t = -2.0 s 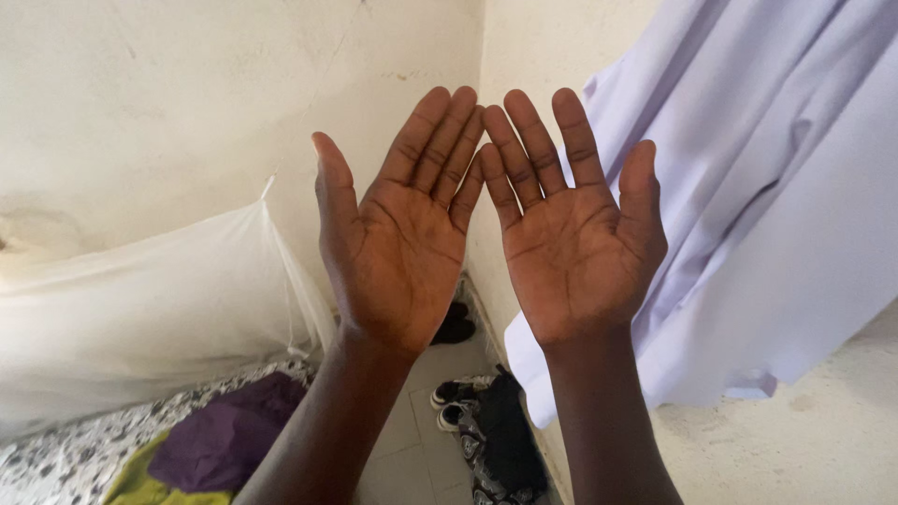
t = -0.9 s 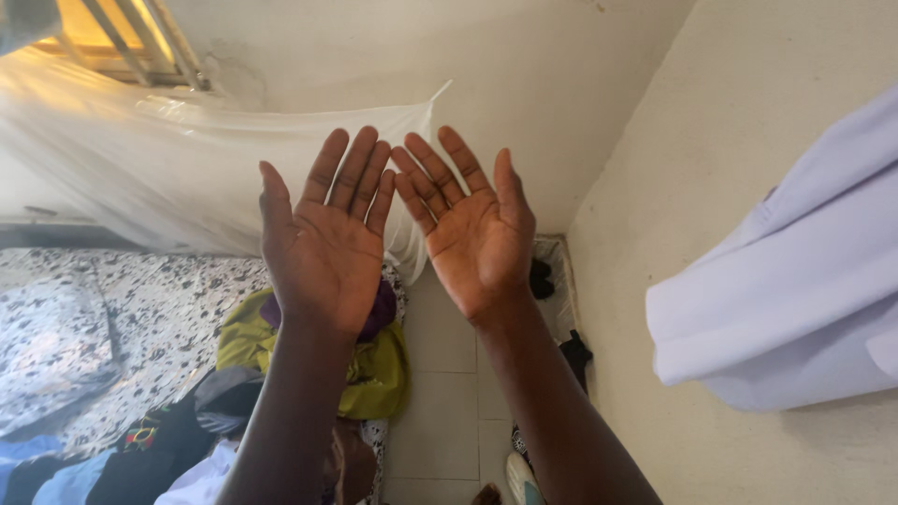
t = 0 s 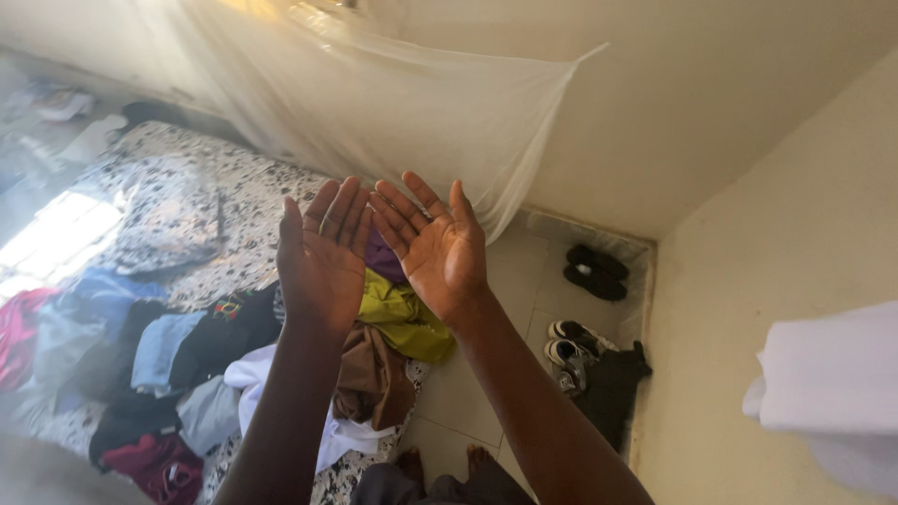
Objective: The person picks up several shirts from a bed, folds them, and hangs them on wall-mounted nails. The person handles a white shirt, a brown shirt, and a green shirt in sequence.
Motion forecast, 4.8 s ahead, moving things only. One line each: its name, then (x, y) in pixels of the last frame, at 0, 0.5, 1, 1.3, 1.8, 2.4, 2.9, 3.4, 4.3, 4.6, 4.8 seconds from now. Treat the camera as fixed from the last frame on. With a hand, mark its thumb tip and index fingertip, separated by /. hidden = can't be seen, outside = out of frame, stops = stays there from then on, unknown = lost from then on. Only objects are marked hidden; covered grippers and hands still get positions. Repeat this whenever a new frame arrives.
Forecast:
white shirt: (267, 400) (267, 400) (267, 400) (267, 400) (267, 400) (267, 400) (267, 400) (267, 400) (246, 389) (230, 386) (226, 392)
left hand: (284, 203)/(335, 184) (291, 287)/(325, 257) (294, 379)/(316, 343) (288, 404)/(309, 373) (250, 426)/(270, 401) (208, 442)/(228, 423) (194, 419)/(214, 406) (211, 404)/(228, 397) (291, 402)/(291, 408) (260, 411)/(272, 406) (256, 420)/(264, 417)
right hand: (462, 182)/(402, 176) (449, 224)/(391, 234) (424, 287)/(371, 306) (403, 314)/(358, 335) (345, 336)/(312, 360) (286, 349)/(272, 373) (259, 341)/(250, 363) (267, 347)/(261, 367) (298, 369)/(296, 386) (299, 375)/(297, 392) (288, 376)/(287, 391)

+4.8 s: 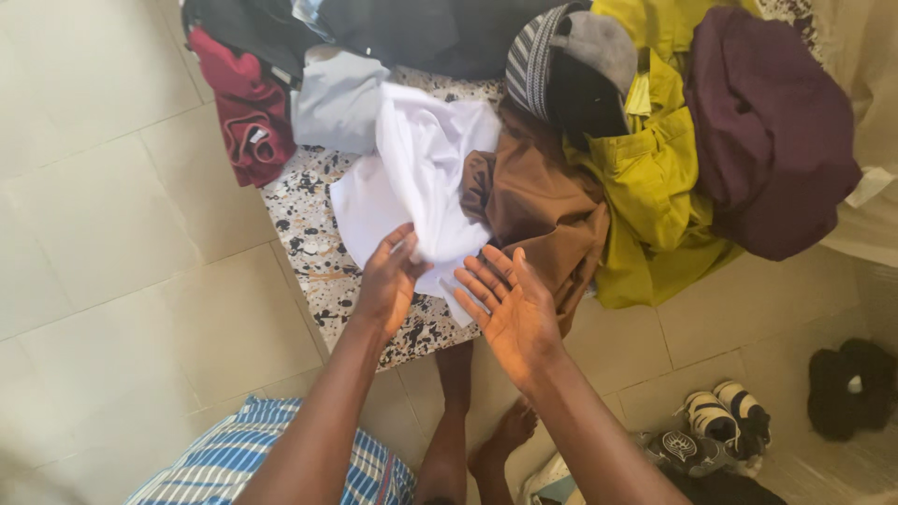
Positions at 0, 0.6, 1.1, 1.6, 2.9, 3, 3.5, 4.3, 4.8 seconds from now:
white shirt: (418, 182) (418, 291) (537, 500) hidden hidden hidden hidden hidden hidden
left hand: (409, 237)/(414, 226) (464, 409)/(490, 390) outside unknown
right hand: (525, 254)/(486, 250) (476, 320)/(488, 283) outside unknown

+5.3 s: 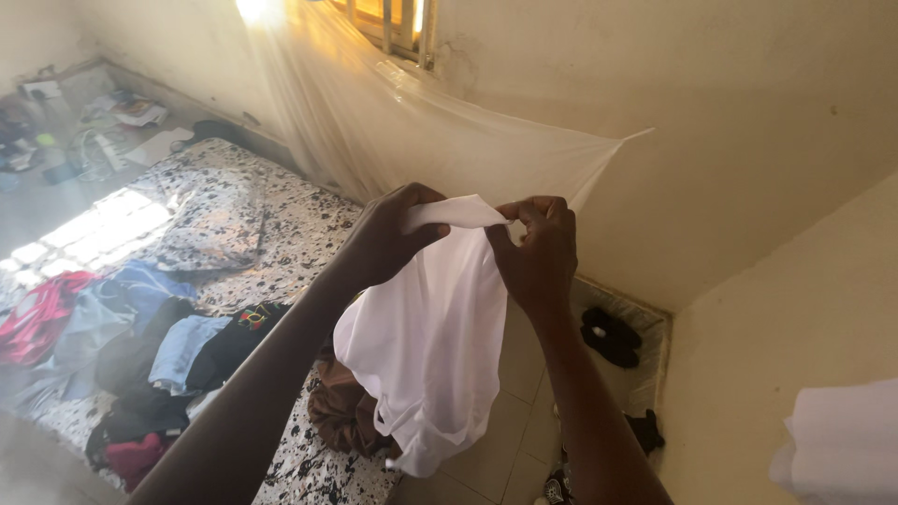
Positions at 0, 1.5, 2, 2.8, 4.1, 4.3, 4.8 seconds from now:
white shirt: (428, 330) (654, 319) (752, 333) (811, 310) outside outside outside
left hand: (446, 230)/(439, 205) (708, 188)/(692, 190) (862, 206)/(825, 221) outside outside outside outside
right hand: (484, 221)/(500, 218) (740, 212)/(745, 184) (838, 239)/(824, 222) outside outside outside outside

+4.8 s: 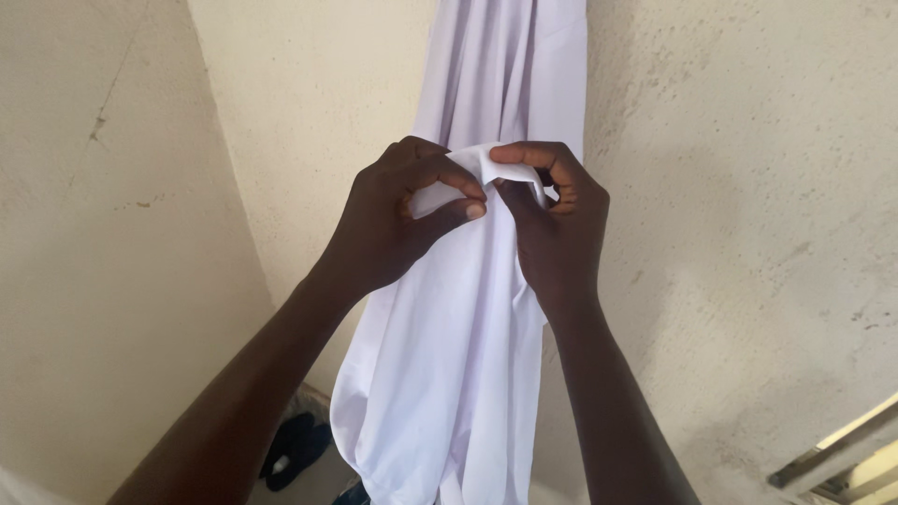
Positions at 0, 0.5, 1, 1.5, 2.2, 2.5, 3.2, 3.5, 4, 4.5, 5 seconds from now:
white shirt: (442, 351) (461, 282) (476, 225) (480, 152) (483, 84) (483, 63) (496, 17) (505, 16) (504, 40) (498, 43) (507, 44)
left hand: (481, 216)/(473, 195) (494, 90)/(494, 85) (507, 28)/(505, 12) outside outside outside outside outside outside outside outside
right hand: (503, 179)/(499, 158) (526, 95)/(526, 79) (532, 33)/(534, 22) outside outside outside outside outside outside outside outside

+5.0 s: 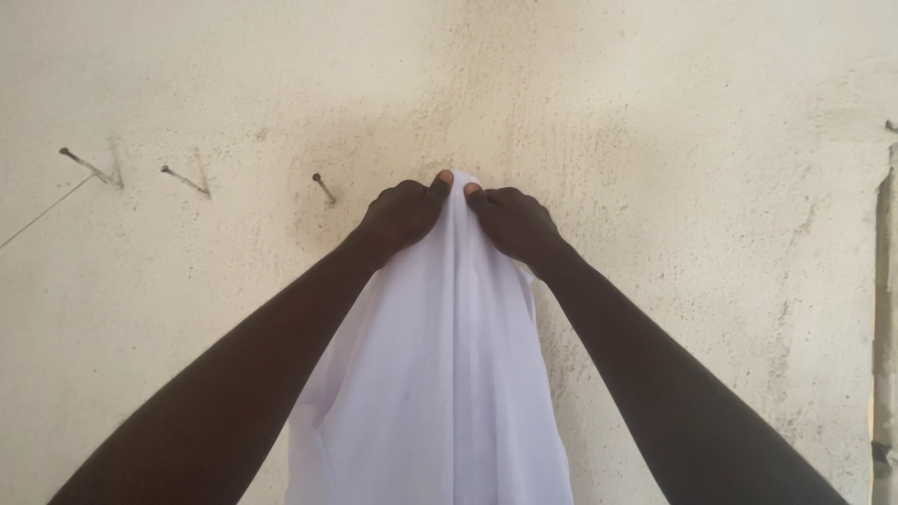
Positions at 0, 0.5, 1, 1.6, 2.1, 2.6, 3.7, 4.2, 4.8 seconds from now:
white shirt: (438, 351) outside stops
left hand: (445, 174)/(429, 207) (447, 200)/(445, 172) (466, 199)/(466, 169) (536, 246)/(505, 204) (568, 320)/(513, 265) (529, 430)/(474, 356) unknown
right hand: (472, 188)/(477, 207) (467, 188)/(455, 171) (480, 206)/(457, 182) (538, 235)/(501, 215) (565, 302)/(526, 273) (504, 417)/(468, 361) unknown

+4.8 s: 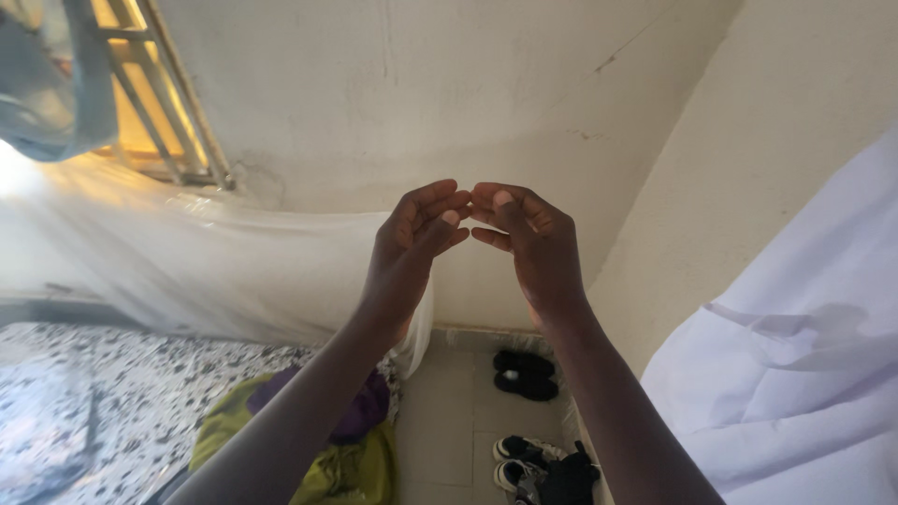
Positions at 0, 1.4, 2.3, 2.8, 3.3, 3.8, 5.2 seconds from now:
left hand: (450, 213)/(451, 186) (233, 429)/(245, 401) outside outside outside outside outside
right hand: (504, 194)/(477, 190) (299, 390)/(274, 391) outside outside (110, 490)/outside (182, 467)/(163, 493) (269, 503)/outside

